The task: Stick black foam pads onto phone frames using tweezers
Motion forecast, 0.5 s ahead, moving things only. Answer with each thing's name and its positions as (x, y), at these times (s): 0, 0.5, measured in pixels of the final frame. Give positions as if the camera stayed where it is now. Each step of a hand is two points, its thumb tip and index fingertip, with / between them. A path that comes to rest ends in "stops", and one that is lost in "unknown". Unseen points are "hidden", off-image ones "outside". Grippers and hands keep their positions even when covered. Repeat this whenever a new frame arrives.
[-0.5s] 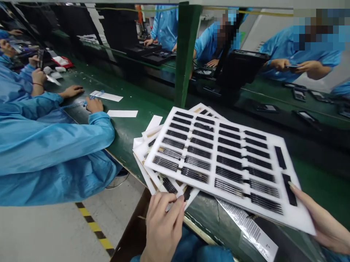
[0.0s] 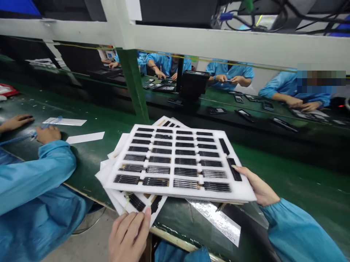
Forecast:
left hand: (138, 219)/(148, 214) (215, 205)/(214, 194)

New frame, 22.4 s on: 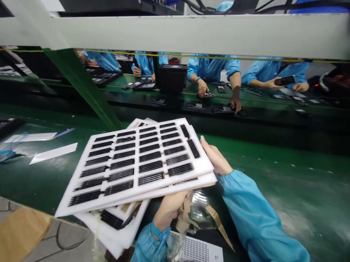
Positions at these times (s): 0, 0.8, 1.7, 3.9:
crumpled packing tape with cardboard scraps: (185, 222) hidden outside hidden
long black foam pad strip: hidden hidden (231, 192) (197, 227)
left hand: (191, 182)/(191, 191) (202, 186)/(202, 179) (241, 184)/(245, 196) (130, 226)/(134, 222)

